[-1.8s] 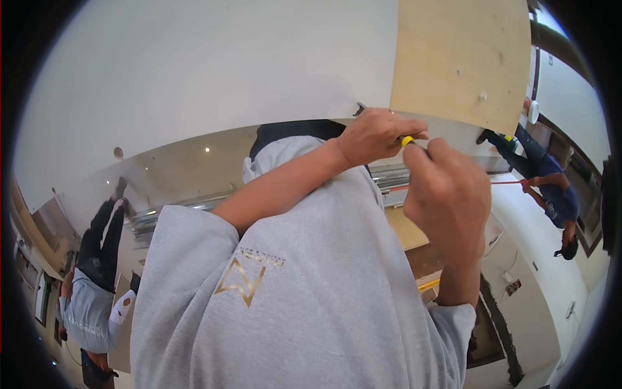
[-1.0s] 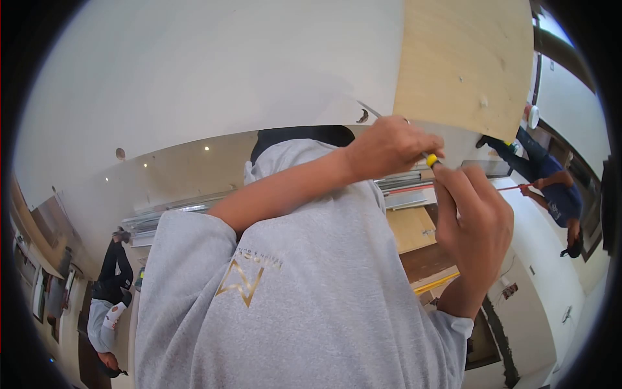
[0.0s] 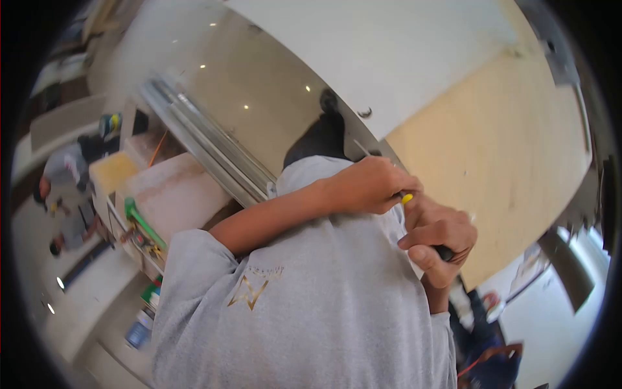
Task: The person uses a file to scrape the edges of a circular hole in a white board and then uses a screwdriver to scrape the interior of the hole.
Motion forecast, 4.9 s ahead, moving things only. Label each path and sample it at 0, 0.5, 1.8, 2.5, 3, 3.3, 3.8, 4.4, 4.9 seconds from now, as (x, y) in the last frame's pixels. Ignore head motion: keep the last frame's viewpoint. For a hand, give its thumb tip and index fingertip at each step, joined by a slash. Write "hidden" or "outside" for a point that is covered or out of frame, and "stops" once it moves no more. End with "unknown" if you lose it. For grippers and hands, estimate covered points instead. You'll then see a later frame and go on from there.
metal file with black and yellow handle: (398, 189) (377, 210) (382, 126) (376, 106) (374, 93) (371, 88) (381, 108) (377, 100) (370, 95)
left hand: (401, 198)/(414, 193) (389, 203)/(413, 187) (382, 160)/(384, 161) (383, 139)/(388, 140) (386, 133)/(395, 128) (385, 125)/(391, 119) (386, 142)/(390, 139) (392, 137)/(395, 130) (386, 128)/(385, 120)
right hand: (408, 253)/(408, 242) (383, 279)/(391, 271) (397, 105)/(402, 112) (393, 81)/(394, 83) (371, 79)/(386, 89) (371, 72)/(380, 79) (385, 91)/(388, 104) (382, 85)/(387, 93) (368, 78)/(372, 81)

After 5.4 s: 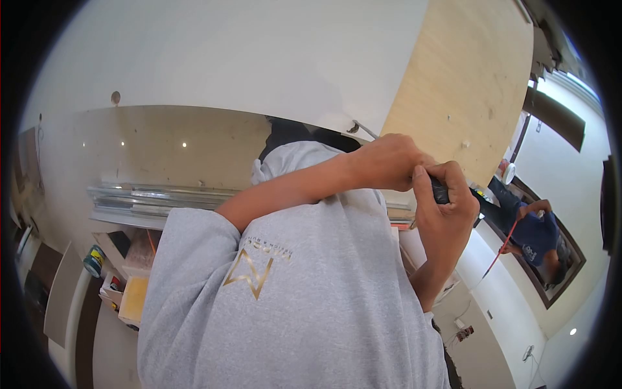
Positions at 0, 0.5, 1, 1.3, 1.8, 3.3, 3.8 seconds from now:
metal file with black and yellow handle: (405, 162) (406, 162) (403, 160) (406, 162) (389, 157) (408, 161) (406, 162)
left hand: (415, 180)/(424, 176) (422, 179)/(418, 175) (416, 177)/(416, 173) (416, 179)/(421, 175) (407, 171)/(413, 167) (416, 177)/(426, 175) (415, 179)/(428, 176)
right hand: (422, 170)/(427, 177) (423, 171)/(428, 173) (419, 166)/(424, 170) (424, 171)/(430, 178) (396, 171)/(402, 168) (426, 174)/(433, 174) (425, 171)/(429, 165)

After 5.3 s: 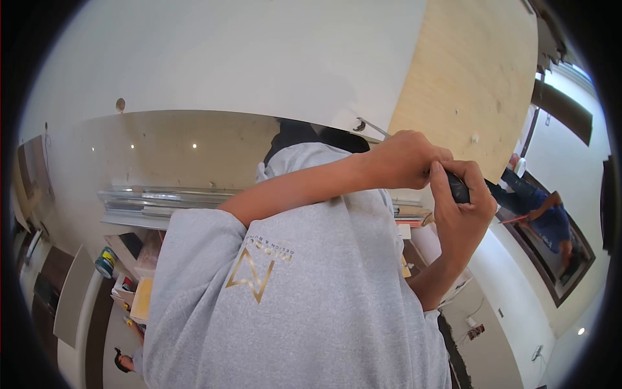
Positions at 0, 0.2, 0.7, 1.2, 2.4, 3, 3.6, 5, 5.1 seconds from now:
metal file with black and yellow handle: (418, 158) (416, 158) (396, 157) (417, 163) (413, 169) (416, 168) (416, 161) (408, 151) (413, 152)
left hand: (433, 176)/(442, 171) (431, 174)/(435, 170) (425, 175)/(424, 164) (432, 174)/(435, 169) (430, 180)/(437, 172) (429, 181)/(437, 173) (432, 174)/(439, 171) (423, 169)/(444, 164) (426, 169)/(445, 167)
right hand: (438, 166)/(446, 171) (436, 167)/(442, 167) (404, 172)/(412, 169) (434, 172)/(441, 170) (430, 182)/(437, 179) (433, 181)/(440, 181) (433, 172)/(441, 173) (428, 151)/(437, 159) (431, 154)/(440, 162)

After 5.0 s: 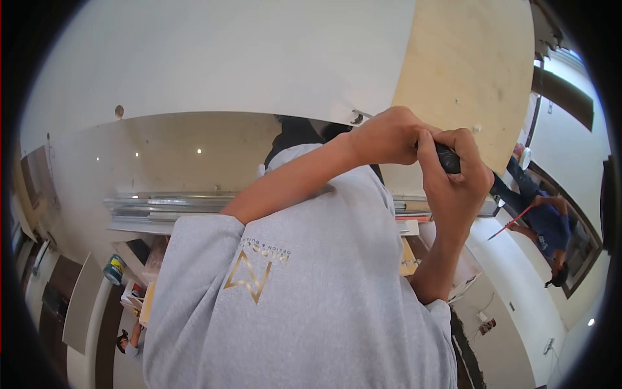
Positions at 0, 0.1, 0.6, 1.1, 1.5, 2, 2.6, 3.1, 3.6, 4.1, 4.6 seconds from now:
metal file with black and yellow handle: (406, 139) (410, 140) (416, 149) (436, 152) (425, 170) (444, 185) (339, 244) (246, 278) (295, 248) (414, 181) (411, 163)
left hand: (424, 158)/(445, 152) (427, 158)/(446, 154) (423, 168)/(426, 168) (447, 190)/(481, 170) (335, 172)/(333, 145) (369, 228)/(365, 217) (331, 258)/(321, 254) (263, 271)/(251, 262) (297, 236)/(301, 232) (407, 184)/(411, 177) (405, 172)/(411, 166)
right hand: (426, 137)/(436, 144) (429, 140)/(439, 147) (444, 153)/(450, 162) (471, 175)/(476, 181) (469, 167)/(476, 173) (477, 180)/(478, 177) (372, 236)/(373, 228) (257, 294)/(258, 286) (324, 276)/(316, 256) (435, 213)/(428, 187) (438, 192)/(430, 168)

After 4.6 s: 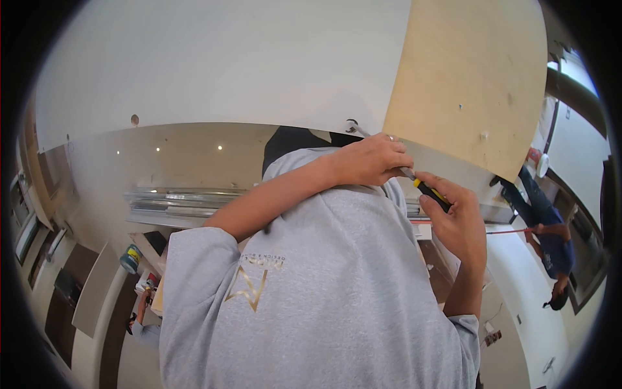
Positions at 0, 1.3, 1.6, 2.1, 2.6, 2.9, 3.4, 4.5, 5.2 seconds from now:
metal file with black and yellow handle: (403, 169) (388, 159) (387, 161) (378, 163) (381, 164) (367, 166) (390, 158) (375, 158) (369, 118)
left hand: (400, 177)/(406, 171) (390, 169)/(384, 165) (390, 167)/(383, 164) (396, 174)/(373, 167) (401, 174)/(380, 168) (393, 173)/(366, 166) (398, 161)/(390, 161) (400, 158)/(373, 156) (388, 131)/(376, 128)
right hand: (425, 199)/(420, 175) (398, 179)/(401, 155) (396, 181)/(399, 160) (383, 187)/(386, 166) (389, 188)/(392, 168) (366, 202)/(367, 175) (406, 181)/(408, 163) (383, 185)/(384, 168) (379, 122)/(382, 119)

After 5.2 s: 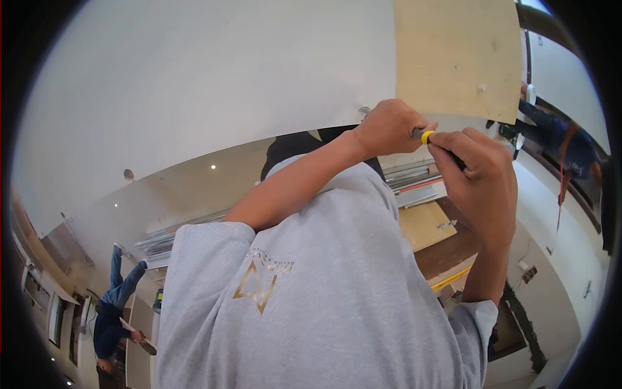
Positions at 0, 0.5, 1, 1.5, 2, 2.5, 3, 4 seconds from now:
metal file with black and yellow handle: (413, 131) (404, 146) (413, 128) (406, 128) (400, 135) (460, 148) (453, 85) (487, 122)
left hand: (424, 134)/(411, 133) (428, 137)/(403, 144) (429, 130)/(411, 132) (425, 129)/(410, 131) (420, 134)/(400, 135) (381, 124)/(388, 76) (315, 159)/(311, 154) (356, 108)/(344, 109)
right hand: (441, 147)/(444, 143) (426, 172)/(425, 163) (438, 137)/(440, 128) (430, 138)/(434, 131) (420, 153)/(422, 144) (488, 167)/(492, 160) (480, 110)/(460, 98) (492, 144)/(482, 128)

